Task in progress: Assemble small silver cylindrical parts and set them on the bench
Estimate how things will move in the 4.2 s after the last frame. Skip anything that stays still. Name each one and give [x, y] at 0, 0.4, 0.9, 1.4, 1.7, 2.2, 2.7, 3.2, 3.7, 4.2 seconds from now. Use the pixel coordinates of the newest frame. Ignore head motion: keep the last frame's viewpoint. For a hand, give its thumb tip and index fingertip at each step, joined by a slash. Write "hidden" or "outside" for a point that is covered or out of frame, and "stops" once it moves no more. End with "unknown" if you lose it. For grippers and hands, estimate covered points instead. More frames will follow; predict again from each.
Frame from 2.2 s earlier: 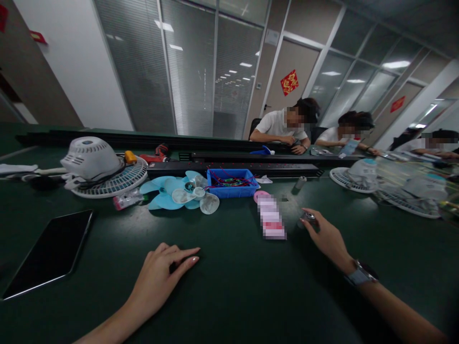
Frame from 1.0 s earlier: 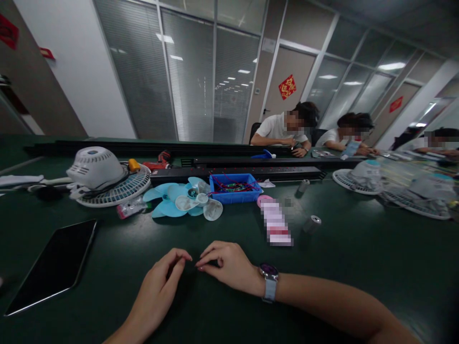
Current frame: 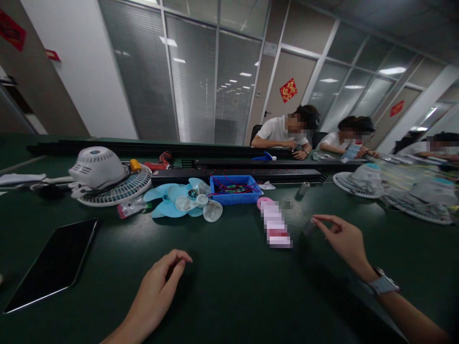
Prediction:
small silver cylinder: [310, 226] [310, 226] [312, 224] [212, 263] [209, 263] [208, 265] [271, 233] [309, 230] stops
tiny metal insert: hidden hidden hidden [213, 260] [209, 261] [198, 251] [200, 265] [198, 267] hidden hidden
left hand: [185, 260]/[190, 262] [186, 260]/[191, 262] [187, 261]/[192, 263] [192, 265]/[188, 244] [203, 267]/[202, 255] [195, 257]/[199, 249] [197, 269]/[200, 261] [193, 261]/[196, 248] [181, 255]/[187, 256] [180, 255]/[187, 257]
right hand: [316, 220]/[317, 218] [317, 220]/[317, 218] [305, 226]/[310, 219] [204, 285]/[203, 252] [203, 285]/[201, 243] [200, 292]/[200, 247] [269, 240]/[269, 222] [305, 228]/[315, 211] [196, 287]/[190, 266] [198, 279]/[200, 268]

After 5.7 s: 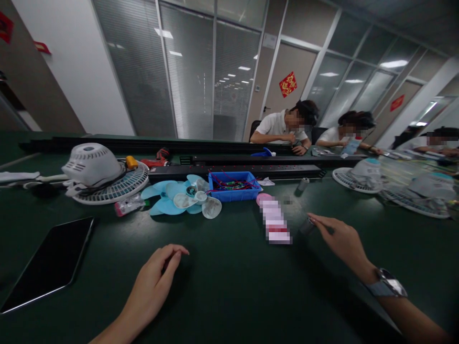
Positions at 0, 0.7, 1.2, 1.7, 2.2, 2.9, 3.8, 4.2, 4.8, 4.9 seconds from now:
small silver cylinder: [307, 226] [239, 247] [208, 274] [240, 244] [314, 224] stops
tiny metal insert: hidden [241, 243] [219, 258] [200, 271] [197, 269] hidden hidden hidden hidden hidden
left hand: [180, 253]/[186, 253] [191, 265]/[198, 254] [207, 269]/[212, 265] [197, 274]/[199, 267] [192, 262]/[196, 249] [185, 259]/[190, 254] stops
right hand: [315, 222]/[309, 216] [238, 263]/[234, 227] [201, 298]/[199, 248] [240, 257]/[240, 221] [311, 225]/[321, 207] [193, 287]/[188, 270] [322, 215]/[317, 208] [320, 218]/[315, 211] [320, 217]/[316, 215] [320, 218]/[316, 216]

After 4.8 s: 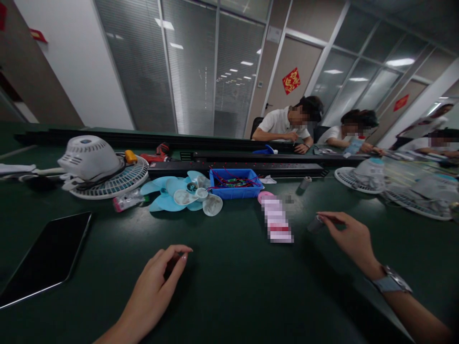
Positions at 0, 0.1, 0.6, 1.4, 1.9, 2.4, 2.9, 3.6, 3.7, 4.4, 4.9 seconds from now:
small silver cylinder: [316, 225] [316, 225] [318, 224] [206, 272] [252, 239] [314, 221] [314, 223] [314, 223] [314, 223] [315, 222] [221, 260]
tiny metal insert: hidden hidden hidden [205, 253] [202, 274] [197, 270] [197, 270] hidden hidden hidden [222, 254]
left hand: [186, 258]/[189, 251] [186, 258]/[190, 251] [187, 258]/[191, 252] [199, 255]/[205, 251] [200, 277]/[204, 265] [190, 260]/[196, 244] [174, 251]/[179, 250] [181, 254]/[179, 248] [180, 254]/[179, 248] [182, 255]/[180, 248] [195, 273]/[197, 251]
right hand: [324, 217]/[319, 214] [324, 218]/[319, 215] [311, 223]/[320, 208] [199, 298]/[200, 247] [249, 249]/[251, 219] [309, 221]/[321, 205] [190, 284]/[188, 264] [319, 216]/[316, 215] [318, 216]/[316, 215] [313, 222]/[315, 214] [222, 276]/[215, 243]

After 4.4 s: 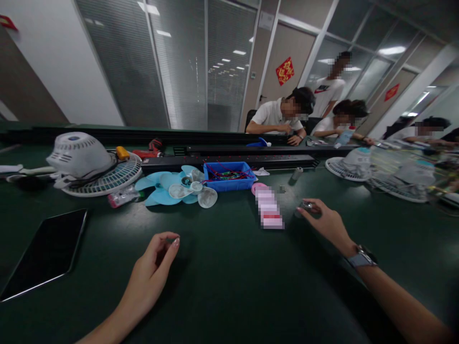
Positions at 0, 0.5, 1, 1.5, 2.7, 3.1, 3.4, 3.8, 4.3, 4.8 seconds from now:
small silver cylinder: [303, 208] [215, 244] [200, 256] [261, 210] [297, 210] [297, 210] [297, 210] [297, 210] [259, 209] [207, 255]
tiny metal insert: hidden [216, 240] [201, 243] [194, 252] [182, 253] [301, 196] hidden hidden hidden hidden
left hand: [179, 243]/[177, 238] [191, 258]/[193, 239] [195, 246]/[200, 241] [190, 254]/[194, 246] [166, 238]/[174, 241] [168, 239]/[175, 240] [166, 239]/[173, 239] [169, 239]/[174, 239] [173, 240]/[176, 239] [203, 256]/[209, 246]
right hand: [302, 209]/[304, 201] [217, 258]/[209, 230] [197, 276]/[195, 238] [260, 218]/[263, 195] [190, 252]/[188, 246] [304, 197]/[303, 195] [303, 201]/[303, 199] [302, 206]/[301, 203] [259, 219]/[259, 202] [203, 273]/[202, 236]

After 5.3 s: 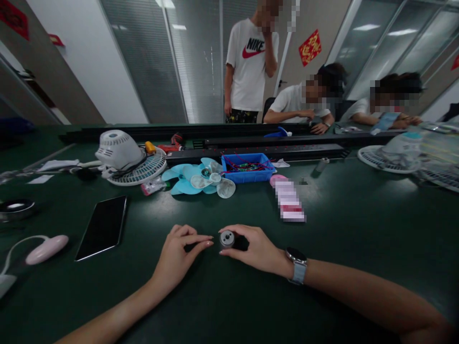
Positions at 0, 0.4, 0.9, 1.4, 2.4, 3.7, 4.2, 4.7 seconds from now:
small silver cylinder: [227, 240] [325, 193] [324, 203] [324, 203] [324, 203] [227, 243] [227, 243] [302, 196]
left hand: [209, 244]/[212, 240] [200, 231]/[201, 221] [189, 229]/[194, 227] [188, 230]/[193, 230] [189, 229]/[192, 229] [223, 243]/[229, 235] [209, 245]/[214, 241] [213, 249]/[216, 239]
right hand: [224, 258]/[219, 233] [317, 197]/[321, 187] [316, 199]/[320, 183] [209, 249]/[207, 241] [332, 196]/[328, 194] [222, 262]/[220, 242] [223, 264]/[218, 239] [294, 203]/[294, 191]

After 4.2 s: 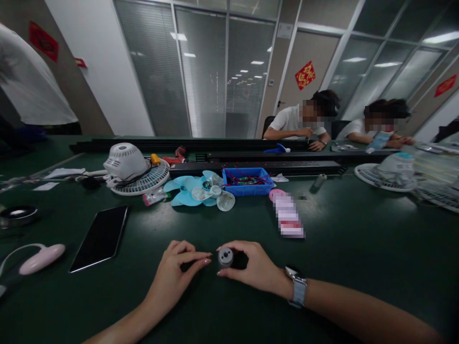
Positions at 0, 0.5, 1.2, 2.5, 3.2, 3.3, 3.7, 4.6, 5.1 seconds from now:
small silver cylinder: [225, 257] [300, 212] [327, 214] [327, 214] [256, 244] [234, 251] [226, 256] [319, 209] [330, 220]
tiny metal insert: [212, 257] [214, 258] [212, 258] hidden [260, 237] [236, 245] [228, 251] [212, 266] [212, 266]
left hand: [207, 259]/[212, 255] [211, 263]/[214, 253] [192, 242]/[197, 241] [190, 243]/[195, 243] [191, 244]/[197, 242] [196, 249]/[202, 243] [228, 256]/[230, 249] [203, 251]/[208, 245] [198, 246]/[201, 246]
right hand: [220, 279]/[217, 252] [292, 219]/[293, 206] [283, 227]/[278, 211] [332, 208]/[331, 209] [257, 257]/[252, 231] [231, 270]/[227, 243] [222, 277]/[221, 257] [312, 214]/[313, 205] [325, 210]/[333, 195]

